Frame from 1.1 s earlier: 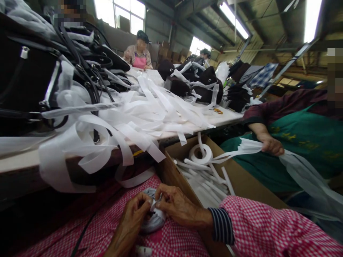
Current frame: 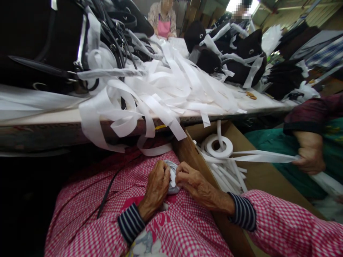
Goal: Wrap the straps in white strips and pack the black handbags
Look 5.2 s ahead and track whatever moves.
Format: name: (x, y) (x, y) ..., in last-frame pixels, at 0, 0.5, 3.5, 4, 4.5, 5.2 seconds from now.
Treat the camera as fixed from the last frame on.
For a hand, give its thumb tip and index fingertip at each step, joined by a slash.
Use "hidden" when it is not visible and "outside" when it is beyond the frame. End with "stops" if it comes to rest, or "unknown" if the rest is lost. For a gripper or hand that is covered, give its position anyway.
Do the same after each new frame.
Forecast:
coiled strap wrapped in white: (171, 178) (171, 179) hidden (77, 105) (147, 64) (187, 87)
short white strip: hidden hidden outside outside hidden (178, 88)
left hand: (169, 168)/(169, 174) (173, 173)/(174, 176) outside unknown
right hand: (178, 180)/(178, 189) (174, 178)/(180, 181) unknown

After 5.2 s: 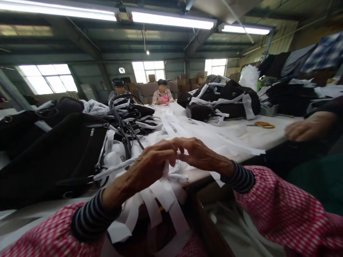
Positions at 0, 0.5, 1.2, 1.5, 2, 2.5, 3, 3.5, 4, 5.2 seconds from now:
coiled strap wrapped in white: (174, 166) (174, 163) (172, 151) (172, 165) (172, 167) stops
short white strip: (166, 170) hidden hidden hidden (167, 150) (171, 152) (174, 152) (171, 155) (171, 154) (170, 159)
left hand: (167, 159)/(173, 167) (172, 174)/(170, 165) (159, 159)/(172, 153) (157, 170)/(166, 171) (163, 162)/(167, 161) (167, 161)/(170, 161) (166, 161)/(168, 163) (165, 164)/(168, 164) (165, 163)/(169, 164) (168, 162)/(169, 160)
right hand: (178, 155)/(172, 153) (184, 152)/(179, 147) (177, 148)/(181, 148) (182, 164)/(186, 168) (172, 157)/(173, 161) (173, 162)/(172, 160) (176, 163)/(175, 160) (173, 157)/(178, 160) unknown

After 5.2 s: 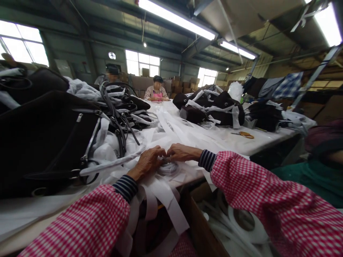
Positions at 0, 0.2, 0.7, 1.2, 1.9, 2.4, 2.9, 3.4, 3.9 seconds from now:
short white strip: (167, 158) (167, 159) (167, 153) (168, 160) (168, 160) (161, 167) stops
right hand: (170, 160)/(170, 161) (171, 160)/(169, 158) (172, 158)/(171, 161) (175, 160)/(170, 162) (177, 157)/(168, 160) (173, 160)/(169, 161) (174, 160)/(173, 165) (175, 166)/(176, 169) (172, 162)/(172, 165)

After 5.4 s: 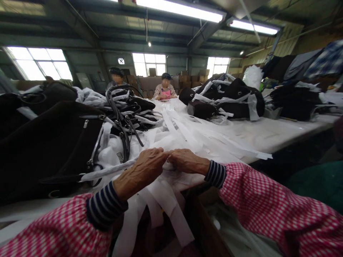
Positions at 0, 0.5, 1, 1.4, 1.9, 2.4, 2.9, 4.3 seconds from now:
left hand: (157, 163)/(165, 162) (164, 164)/(166, 163) (164, 164)/(169, 164) (169, 159)/(169, 163) (166, 159)/(172, 152) (165, 161)/(172, 155) (166, 161)/(175, 156) (169, 171)/(171, 171)
right hand: (174, 163)/(173, 165) (175, 162)/(171, 163) (174, 162)/(171, 163) (175, 163)/(173, 164) (174, 164)/(170, 154) (175, 164)/(171, 156) (178, 159)/(170, 157) (178, 153)/(175, 155)

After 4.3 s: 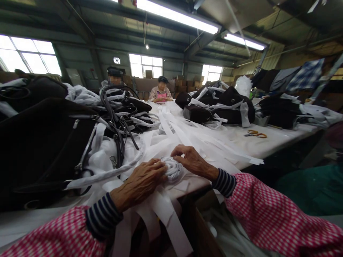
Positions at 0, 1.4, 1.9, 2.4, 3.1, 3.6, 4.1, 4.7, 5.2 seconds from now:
coiled strap wrapped in white: (171, 170) (160, 173) (164, 167) (162, 166) (152, 130) (131, 133) hidden hidden hidden
left hand: (166, 178)/(168, 177) (149, 178)/(162, 176) (139, 180)/(152, 168) unknown
right hand: (176, 158)/(173, 160) (159, 194)/(159, 167) (164, 175)/(164, 154) (159, 182)/(161, 151) (151, 133)/(155, 127) (105, 168)/(112, 171) unknown

